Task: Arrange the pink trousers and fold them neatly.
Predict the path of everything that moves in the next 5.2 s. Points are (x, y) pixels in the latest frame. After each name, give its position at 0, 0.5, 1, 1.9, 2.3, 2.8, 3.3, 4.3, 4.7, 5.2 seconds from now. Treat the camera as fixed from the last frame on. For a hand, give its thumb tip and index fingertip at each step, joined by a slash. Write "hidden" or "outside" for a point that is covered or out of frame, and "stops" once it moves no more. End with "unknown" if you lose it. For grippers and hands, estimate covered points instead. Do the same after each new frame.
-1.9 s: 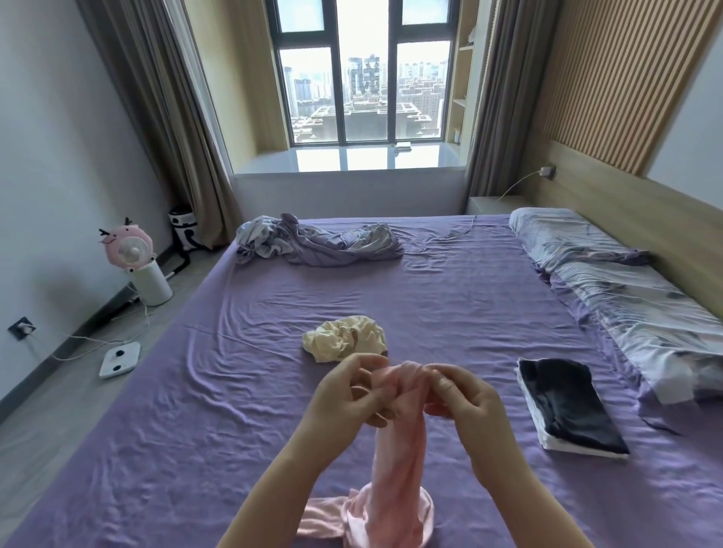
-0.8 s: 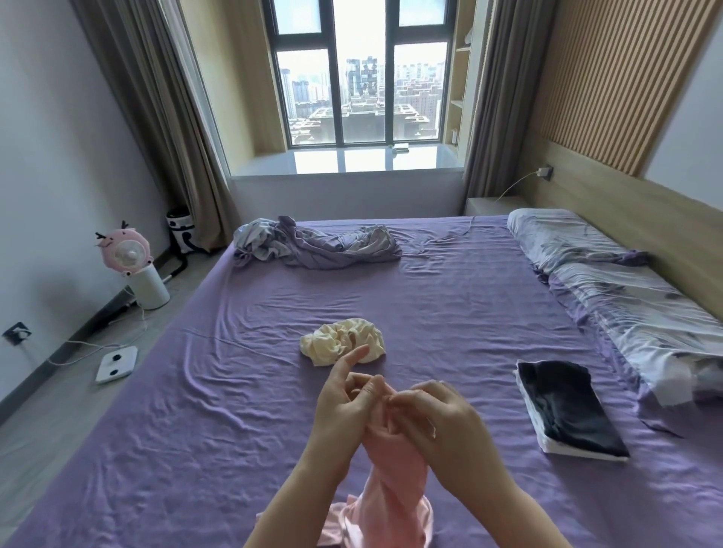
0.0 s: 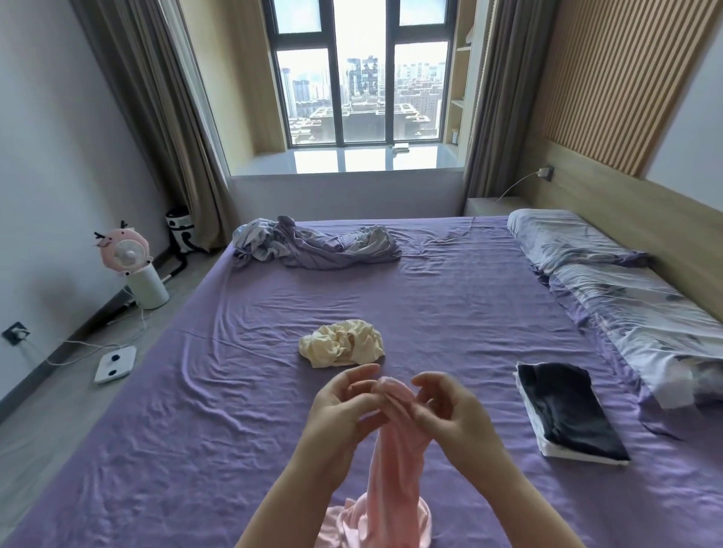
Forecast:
pink trousers: (393, 475) (398, 471) (405, 473) (395, 467) (401, 454) (393, 441) (388, 462) (394, 458) (415, 448) (406, 436)
left hand: (381, 398)/(382, 371) (377, 423)/(386, 381) (380, 385)/(378, 354) (416, 397)/(399, 403) (406, 397)/(405, 396) (363, 349)/(375, 348) (399, 374)/(391, 356) (381, 372)/(380, 340) (391, 367)/(382, 360) (383, 365)/(398, 362)
right hand: (407, 411)/(408, 388) (428, 384)/(419, 381) (420, 402)/(411, 401) (406, 388)/(409, 383) (426, 373)/(426, 375) (427, 378)/(429, 375) (395, 393)/(392, 384) (396, 397)/(393, 392) (420, 355)/(422, 349) (433, 354)/(433, 360)

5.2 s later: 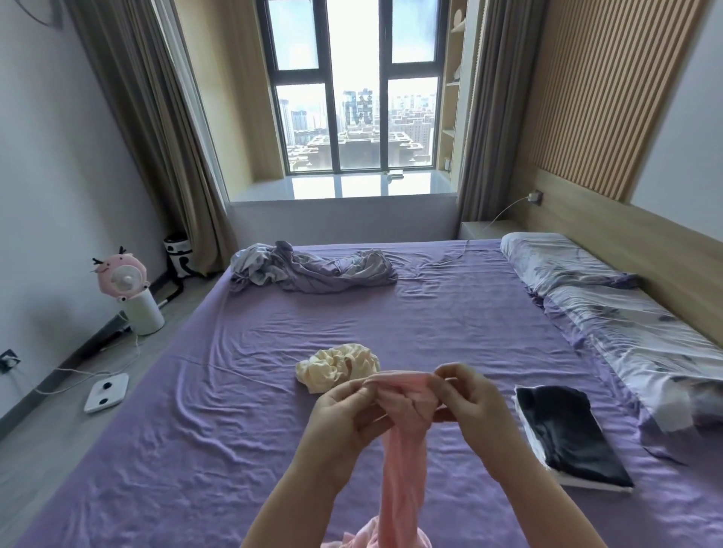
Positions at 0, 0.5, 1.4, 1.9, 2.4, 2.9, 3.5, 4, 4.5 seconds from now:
pink trousers: (403, 463) (406, 472) (403, 487) (396, 488) (392, 487) (394, 483) (385, 474) (393, 521) (383, 529)
left hand: (379, 391)/(395, 387) (397, 401)/(396, 403) (398, 418)/(396, 416) (363, 391)/(382, 399) (366, 398)/(370, 400) (354, 399)/(388, 408) (365, 405)/(370, 405) (386, 462)/(398, 457) (370, 451)/(358, 419)
right hand: (429, 379)/(429, 385) (431, 385)/(423, 388) (416, 401)/(406, 407) (420, 404)/(418, 411) (418, 416)/(421, 421) (427, 417)/(410, 412) (424, 386)/(426, 383) (434, 406)/(431, 399) (401, 480)/(399, 481)

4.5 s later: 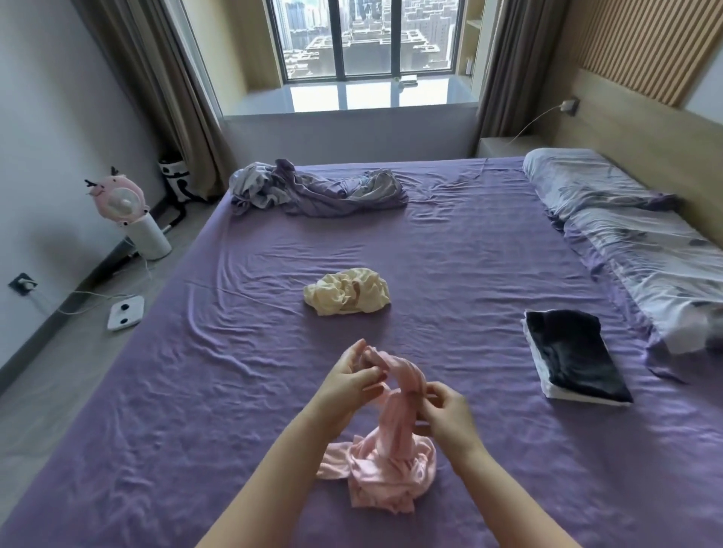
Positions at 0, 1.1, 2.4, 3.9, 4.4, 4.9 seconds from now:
pink trousers: (393, 441) (382, 442) (401, 332) (403, 398) (392, 414) (387, 420)
left hand: (381, 372)/(368, 341) (361, 474)/(376, 463) (378, 266)/(378, 239) (381, 383)/(371, 355) (357, 340)/(372, 339) (362, 378)/(360, 369)
right hand: (411, 398)/(409, 399) (382, 487)/(382, 472) (454, 260)/(456, 268) (414, 297)/(401, 304) (401, 370)/(406, 370) (413, 340)/(409, 354)

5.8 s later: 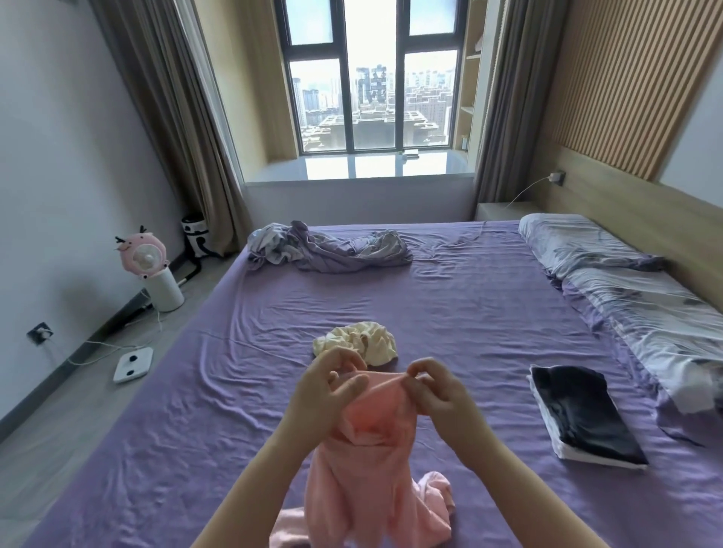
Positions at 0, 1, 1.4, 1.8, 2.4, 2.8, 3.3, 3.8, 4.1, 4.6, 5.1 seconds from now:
pink trousers: (367, 469) (423, 463) (444, 460) (425, 448) (402, 447) (411, 448) (414, 439) (394, 440) (393, 430) (421, 426) (424, 427)
left hand: (367, 380)/(365, 371) (416, 353)/(426, 356) (433, 368)/(430, 373) (415, 322)/(416, 331) (405, 377)/(401, 377) (394, 349)/(401, 348) (401, 351)/(402, 357) (415, 343)/(420, 342) (402, 394)/(396, 376) (424, 362)/(416, 366) (393, 339)/(400, 342)
right hand: (404, 380)/(405, 381) (435, 352)/(432, 356) (443, 338)/(439, 339) (443, 356)/(448, 356) (412, 358)/(415, 367) (394, 385)/(402, 374) (423, 370)/(412, 371) (409, 366)/(404, 369) (427, 332)/(429, 344) (442, 319)/(436, 337) (416, 356)/(422, 365)

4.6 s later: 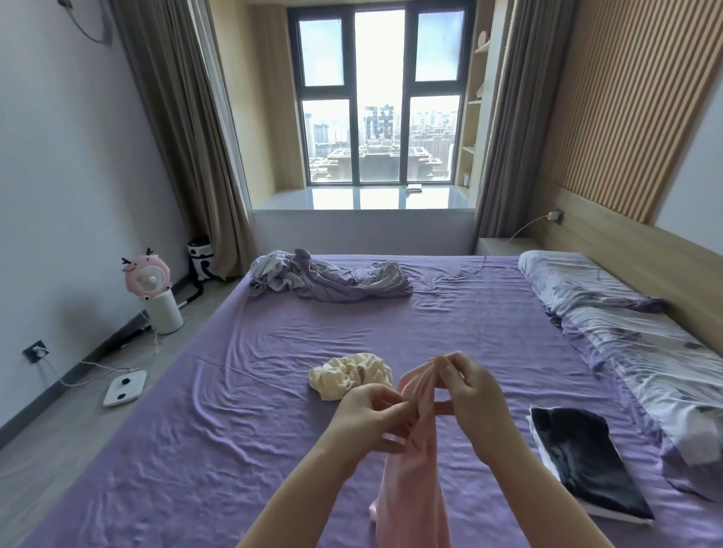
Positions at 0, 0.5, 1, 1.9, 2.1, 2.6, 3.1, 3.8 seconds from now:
pink trousers: (411, 469) (415, 470) (404, 463) (386, 460) (392, 469) (386, 483) (398, 475) (394, 466)
left hand: (416, 401)/(409, 405) (386, 375)/(393, 380) (392, 432)/(388, 432) (374, 392)/(363, 372) (402, 379)/(390, 389) (395, 394)/(394, 406) (373, 426)/(374, 433) (380, 407)/(379, 410)
right hand: (435, 358)/(428, 376) (408, 395)/(414, 404) (436, 380)/(426, 388) (415, 379)/(408, 379) (414, 374)/(406, 374) (391, 416)/(399, 424) (435, 402)/(424, 402) (427, 392)/(417, 397)

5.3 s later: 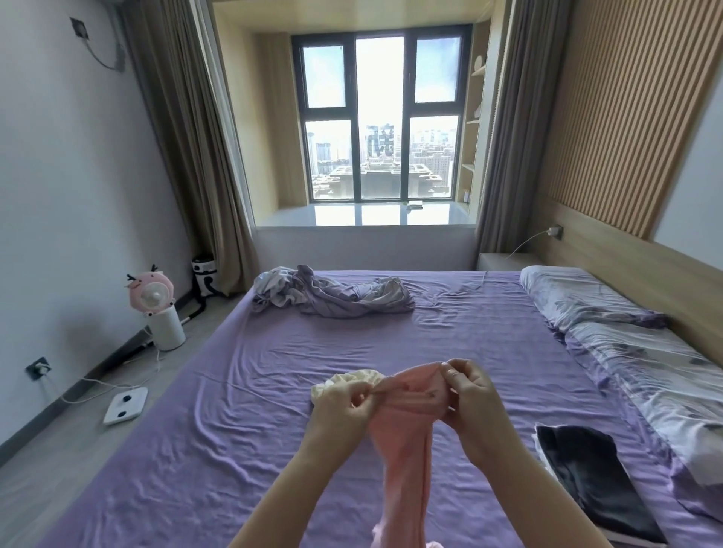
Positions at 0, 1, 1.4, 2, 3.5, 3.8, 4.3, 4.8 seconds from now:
pink trousers: (406, 446) (392, 475) (395, 488) (402, 490) (406, 446) (399, 439) (398, 447) (415, 456)
left hand: (380, 390)/(381, 399) (370, 420)/(369, 416) (388, 432)/(396, 426) (402, 428)/(403, 427) (390, 377)/(392, 382) (365, 372)/(373, 370) (384, 407)/(382, 400) (405, 402)/(401, 403)
right hand: (440, 368)/(438, 368) (414, 405)/(411, 404) (423, 404)/(413, 414) (438, 399)/(426, 409) (408, 369)/(422, 373) (414, 417)/(410, 416) (413, 393)/(402, 400) (416, 395)/(405, 403)

